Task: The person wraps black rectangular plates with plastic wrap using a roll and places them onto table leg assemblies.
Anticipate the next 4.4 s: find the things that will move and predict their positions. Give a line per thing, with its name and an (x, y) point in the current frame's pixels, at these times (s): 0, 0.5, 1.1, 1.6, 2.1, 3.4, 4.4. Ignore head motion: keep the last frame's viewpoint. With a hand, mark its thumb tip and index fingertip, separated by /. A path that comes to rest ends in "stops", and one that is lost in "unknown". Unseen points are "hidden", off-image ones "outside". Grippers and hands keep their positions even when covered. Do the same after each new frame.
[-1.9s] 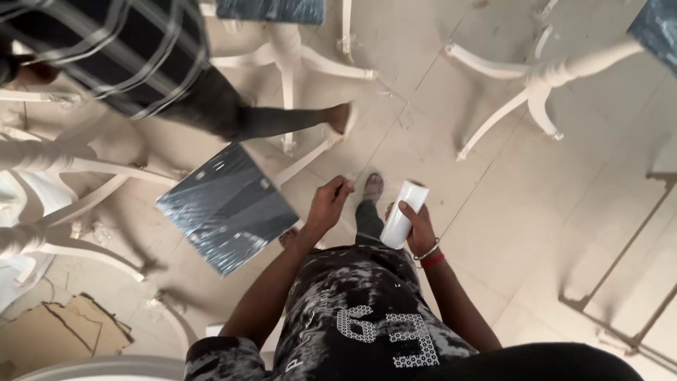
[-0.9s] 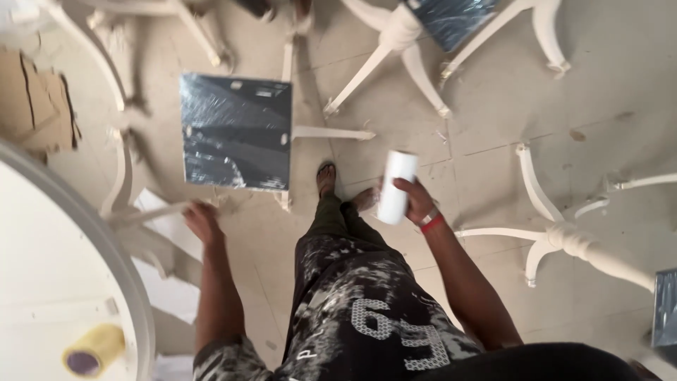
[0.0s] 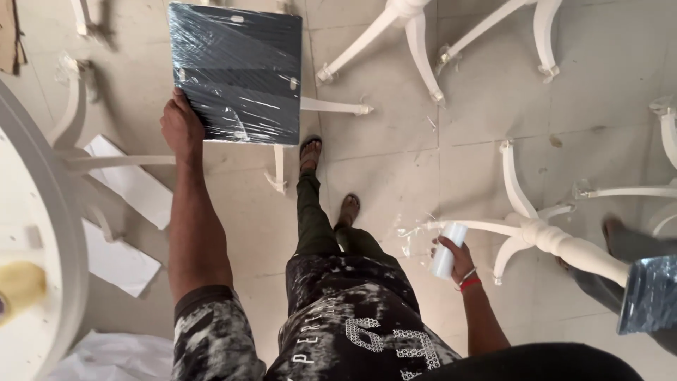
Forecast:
roll of plastic wrap: (447, 250) (434, 317) (417, 346) (425, 343) (389, 334) (341, 172) (288, 116)
white table pedestal with black plate: (237, 74) (296, 125) (383, 170) (416, 178) (436, 197) stops
left hand: (177, 89)/(187, 106) (261, 165)/(264, 173) (389, 231)/(375, 224) (371, 222)/(372, 216) (395, 217)/(374, 203) outside outside
right hand: (440, 240)/(439, 236) (427, 307)/(426, 304) (411, 337)/(410, 331) (420, 335)/(419, 324) (393, 327)/(392, 308) (318, 159)/(332, 159) (267, 104)/(286, 109)

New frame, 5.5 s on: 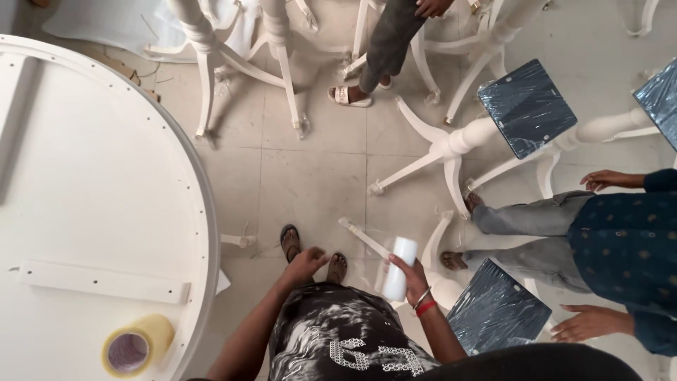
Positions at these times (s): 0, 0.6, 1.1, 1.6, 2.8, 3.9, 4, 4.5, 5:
roll of plastic wrap: (399, 269) (419, 276) (415, 288) (410, 244) (312, 57) (306, 30) (305, 29) (305, 40) (301, 30)
left hand: (325, 257)/(321, 255) (327, 249)/(321, 243) (324, 61)/(323, 63) (356, 228)/(360, 233) (231, 39)/(245, 53) (247, 4)/(252, 19) outside/(251, 13) (257, 3)/(259, 19) outside
right hand: (394, 257)/(394, 254) (406, 266)/(412, 264) (403, 276)/(407, 275) (412, 237)/(401, 230) (304, 43)/(306, 49) (298, 17)/(304, 28) (297, 16)/(303, 27) (299, 25)/(305, 36) (301, 20)/(304, 25)

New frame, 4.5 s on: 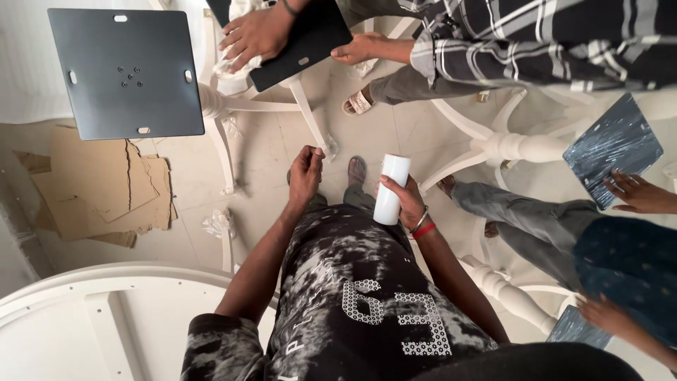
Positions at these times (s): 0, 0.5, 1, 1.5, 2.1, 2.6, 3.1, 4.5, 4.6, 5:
roll of plastic wrap: (391, 189) (384, 178) (379, 88) (365, 41) outside (334, 8) (317, 6) (363, 73) (360, 76) (360, 70)
left hand: (319, 149)/(322, 160) (302, 143)/(302, 151) (250, 77)/(251, 88) (229, 57)/(236, 68) (219, 59)/(233, 68) (239, 49)/(247, 51) (235, 51)/(253, 57) (235, 57)/(254, 52) (235, 57)/(252, 51) (245, 67)/(260, 61)
right hand: (383, 178)/(383, 174) (385, 173)/(380, 161) (364, 93)/(371, 66) (348, 44)/(350, 38) outside (319, 9)/outside (299, 13)/outside (356, 22)/(345, 28) stops

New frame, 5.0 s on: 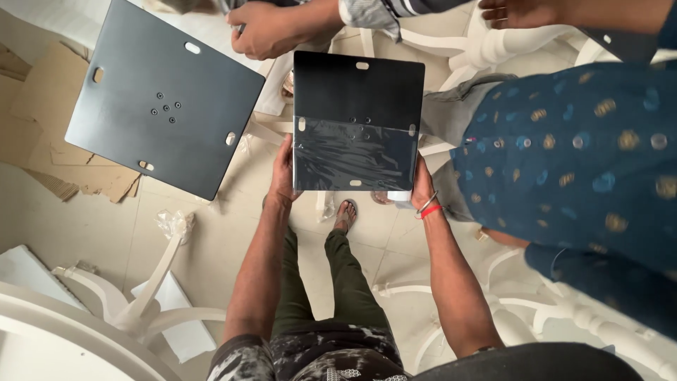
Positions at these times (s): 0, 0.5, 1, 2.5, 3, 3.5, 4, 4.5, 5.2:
roll of plastic wrap: (399, 196) (394, 196) hidden (325, 201) (286, 169) (271, 182) (261, 168) (254, 185) (358, 174)
white table pedestal with black plate: (357, 124) (358, 125) (352, 121) (342, 117) (341, 117) (343, 121) (351, 119) (354, 118) (360, 119)
left hand: (292, 143)/(310, 143) (386, 185)/(384, 173) (385, 179)/(384, 163) (304, 166)/(323, 165) (287, 157)/(297, 156) (282, 172)/(262, 156) (277, 171)/(249, 154) (274, 173)/(251, 157) (330, 179)/(315, 150)
right hand: (421, 154)/(404, 148) (425, 154)/(407, 147) (334, 173)/(323, 153) (275, 165)/(288, 163) (276, 163)/(289, 163) (275, 165)/(289, 162) (277, 164)/(293, 161) (287, 158)/(281, 147) (349, 167)/(349, 152)

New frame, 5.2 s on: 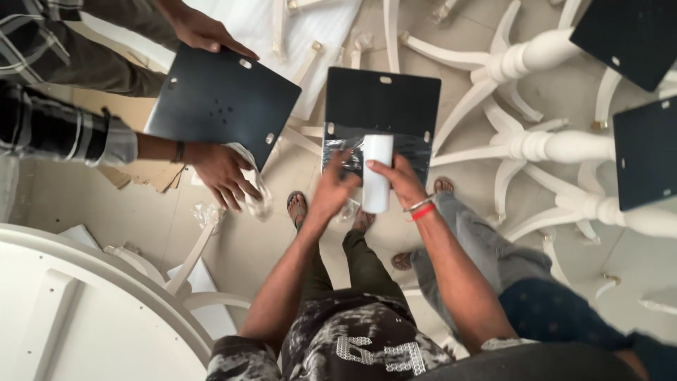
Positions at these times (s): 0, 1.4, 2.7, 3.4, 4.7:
roll of plastic wrap: (377, 173) (462, 126) (418, 92) (368, 74) (328, 96)
left hand: (352, 176)/(340, 150) (328, 131)/(330, 147) (365, 87)/(375, 97) (363, 83)/(366, 84) (325, 93)/(330, 93)
right hand: (369, 165)/(370, 153) (435, 131)/(466, 98) (443, 96)/(421, 91) (457, 89)/(426, 80) (371, 89)/(384, 76)

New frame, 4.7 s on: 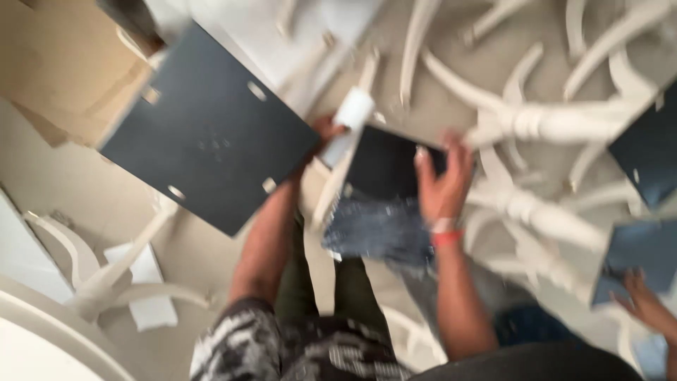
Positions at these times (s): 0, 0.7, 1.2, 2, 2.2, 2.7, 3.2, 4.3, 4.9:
roll of plastic wrap: (347, 126) (348, 116) (340, 105) (325, 148) (372, 161) (463, 182) (489, 190) (458, 136) (376, 101)
white table pedestal with black plate: (212, 135) (186, 124) (146, 107) stops
left hand: (346, 125)/(349, 120) (347, 136)/(344, 119) (341, 120)/(335, 107) (328, 139)/(337, 135) (368, 149)/(364, 131) (378, 151)/(361, 125) (361, 115)/(357, 117) (430, 143)/(440, 137) (372, 114)/(376, 115)
right hand: (410, 158)/(428, 146) (211, 100)/(253, 81) (216, 78)/(237, 45) (341, 137)/(342, 129) (387, 147)/(372, 141) (451, 168)/(454, 155) (478, 183)/(485, 163) (476, 140)/(452, 133) (503, 138)/(460, 117)

